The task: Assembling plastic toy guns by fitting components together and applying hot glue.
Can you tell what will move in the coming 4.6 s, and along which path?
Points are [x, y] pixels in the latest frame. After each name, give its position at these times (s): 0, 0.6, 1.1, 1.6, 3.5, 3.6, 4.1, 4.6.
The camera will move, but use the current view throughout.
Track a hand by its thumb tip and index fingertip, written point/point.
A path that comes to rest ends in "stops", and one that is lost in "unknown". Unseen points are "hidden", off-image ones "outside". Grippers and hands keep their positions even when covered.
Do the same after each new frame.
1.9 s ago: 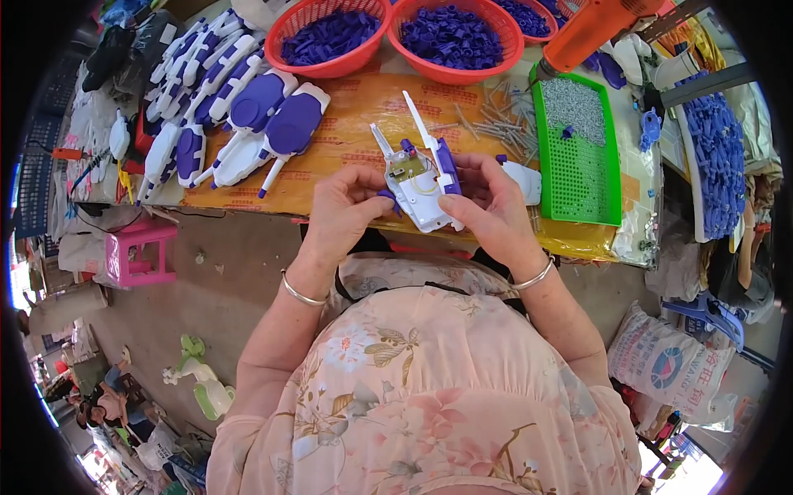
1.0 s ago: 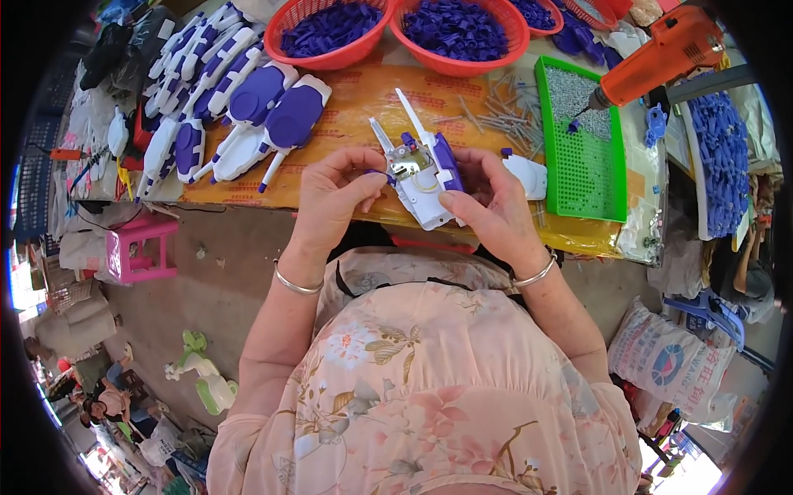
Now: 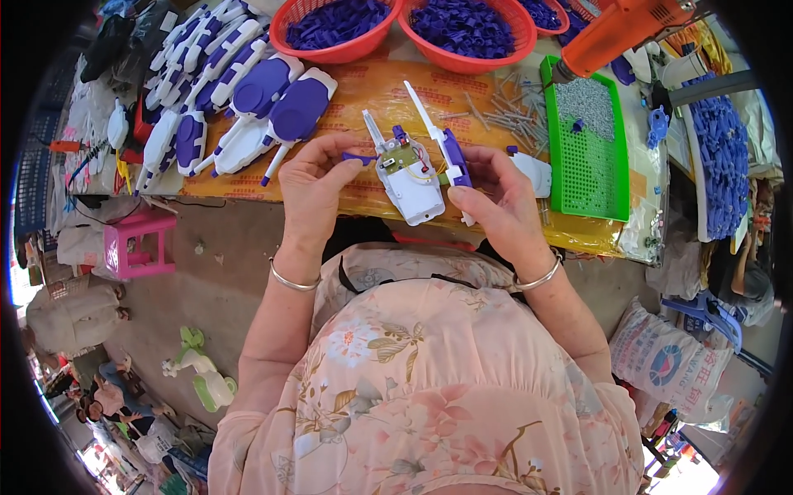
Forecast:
small purple plastic trigger: [358, 158] [383, 178] [372, 176] [379, 179] [383, 180] [384, 181] [389, 181] [395, 180]
left hand: [357, 162]/[354, 138] [371, 174]/[372, 152] [364, 165]/[368, 155] [371, 165]/[372, 159] [375, 166]/[378, 162] [376, 167]/[378, 162] [381, 172]/[381, 167] [387, 169]/[386, 164]

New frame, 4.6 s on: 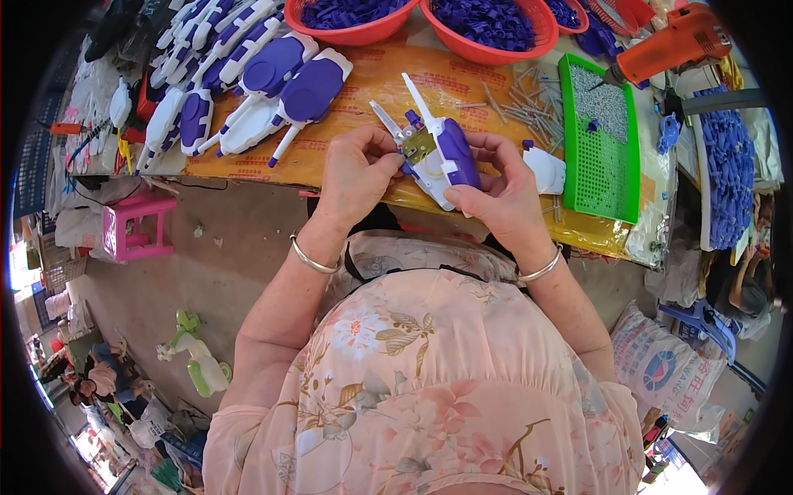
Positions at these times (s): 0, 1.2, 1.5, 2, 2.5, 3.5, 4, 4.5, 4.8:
white toy gun shell half with circuit board: [426, 165] [438, 154] [437, 155] [439, 158] [443, 166] [442, 175] [441, 178] [448, 187] [449, 191]
purple and white toy gun shell half: [455, 155] [472, 143] [472, 144] [476, 149] [480, 159] [476, 167] [476, 167] stops
small purple plastic trigger: [406, 167] [415, 150] [417, 154] [418, 157] [417, 158] [415, 163] [417, 166] [425, 177] [425, 180]
left hand: [399, 155]/[398, 151] [406, 140]/[403, 139] [409, 144]/[404, 141] [415, 154]/[407, 143] [419, 163]/[404, 151] [427, 172]/[427, 153] [432, 173]/[426, 146] [446, 186]/[434, 129] [450, 198]/[451, 146]
right hand: [451, 190]/[465, 140] [462, 179]/[490, 126] [464, 181]/[488, 125] [468, 193]/[494, 123] [470, 206]/[499, 134] [469, 216]/[491, 143] [471, 218]/[487, 139] [484, 223]/[481, 138] [488, 227]/[478, 142]

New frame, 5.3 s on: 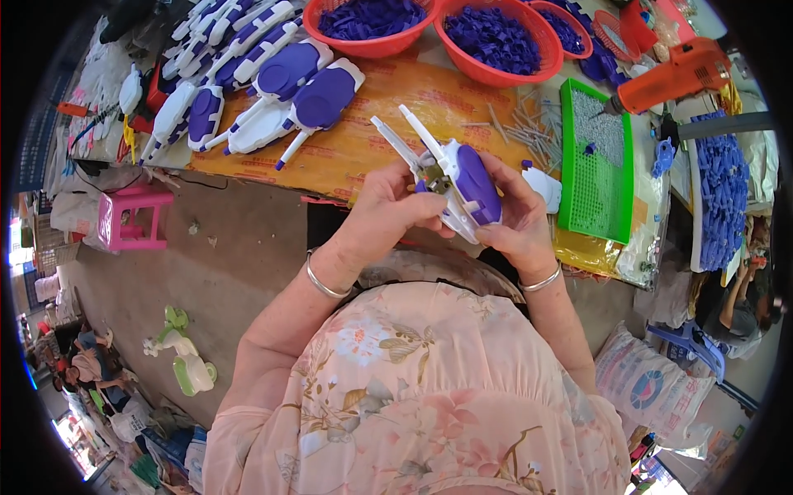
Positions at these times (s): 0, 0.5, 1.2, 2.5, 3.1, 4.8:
white toy gun shell half with circuit board: [446, 203] [435, 193] [421, 206] [435, 193] [453, 198] [429, 210]
purple and white toy gun shell half: [473, 184] [465, 179] [463, 204] [471, 190] [479, 186] [464, 201]
small purple plastic trigger: [421, 187] [410, 180] [404, 208] [443, 211] [467, 215] [427, 218]
left hand: [442, 199]/[449, 170] [428, 185]/[436, 173] [437, 223]/[441, 190] [484, 239]/[473, 184] [461, 223]/[469, 174] [432, 233]/[441, 170]
right hand: [477, 236]/[480, 156] [470, 228]/[476, 155] [468, 252]/[478, 179] [465, 234]/[480, 164] [482, 224]/[484, 161] [452, 236]/[475, 170]

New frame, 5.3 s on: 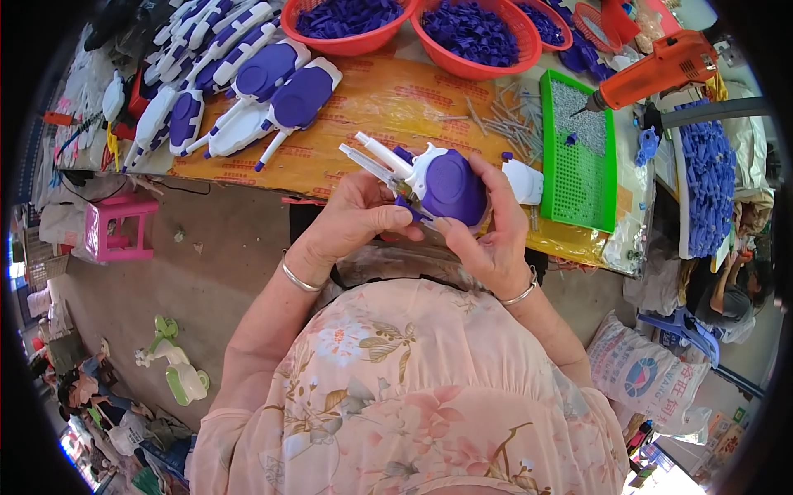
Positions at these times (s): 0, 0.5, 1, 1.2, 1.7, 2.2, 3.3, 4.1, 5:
purple and white toy gun shell half: [450, 187] [443, 192] [438, 196] [435, 198] [426, 199] [422, 200] [433, 191] stops
left hand: [408, 215]/[416, 168] [408, 217]/[416, 164] [410, 221]/[417, 158] [406, 221]/[413, 159] [417, 227]/[416, 155] [417, 228]/[416, 163] [401, 202]/[404, 179] [394, 192]/[402, 174] [393, 188]/[401, 182]
right hand: [446, 222]/[472, 160] [441, 228]/[466, 168] [437, 231]/[461, 171] [435, 233]/[457, 173] [430, 235]/[448, 173] [429, 238]/[448, 172] [429, 221]/[457, 162] stops

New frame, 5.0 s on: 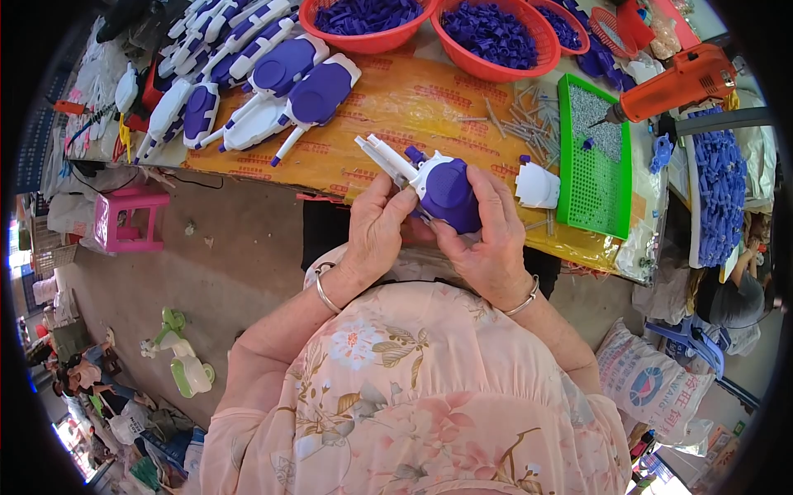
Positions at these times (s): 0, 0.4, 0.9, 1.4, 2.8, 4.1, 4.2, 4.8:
left hand: [410, 188]/[418, 182] [407, 188]/[415, 187] [423, 209]/[421, 164] [418, 216]/[413, 153] [422, 224]/[415, 152] [427, 229]/[418, 156] [428, 229]/[419, 157] [434, 218]/[420, 166]

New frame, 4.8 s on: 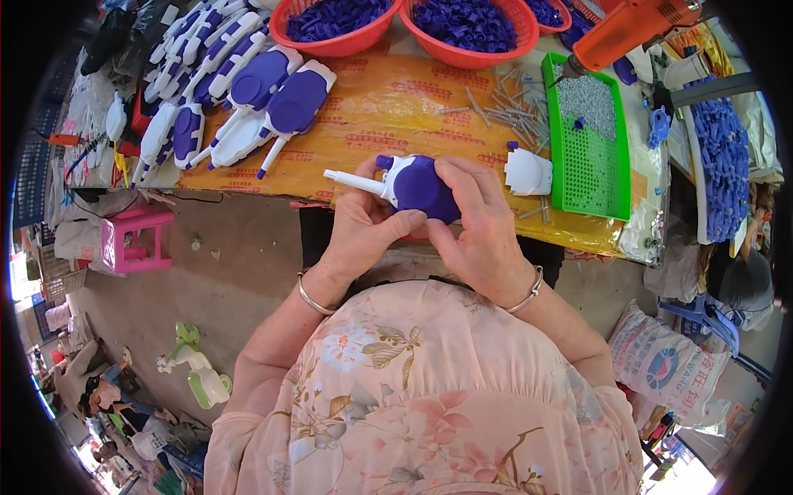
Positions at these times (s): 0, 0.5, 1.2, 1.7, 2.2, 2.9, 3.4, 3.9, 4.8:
white toy gun shell half with circuit board: hidden hidden [419, 179] [415, 172] [426, 176] [437, 166] [452, 132] [445, 138] [445, 140]
purple and white toy gun shell half: [421, 188] [424, 190] [421, 202] [412, 194] [429, 196] [443, 187] [475, 135] [468, 141] [459, 151]
left hand: [422, 215]/[405, 163] [418, 218]/[414, 184] [408, 228]/[405, 169] [394, 219]/[386, 159] [418, 216]/[416, 162] [425, 208]/[432, 164] [429, 179]/[424, 160] [450, 192]/[434, 190] [461, 127]/[457, 120]
right hand: [437, 222]/[443, 165] [436, 220]/[442, 167] [447, 230]/[471, 178] [443, 222]/[452, 186] [436, 220]/[449, 166] [440, 209]/[452, 158] [510, 110]/[477, 93] [496, 129]/[470, 117] [432, 173]/[449, 141]

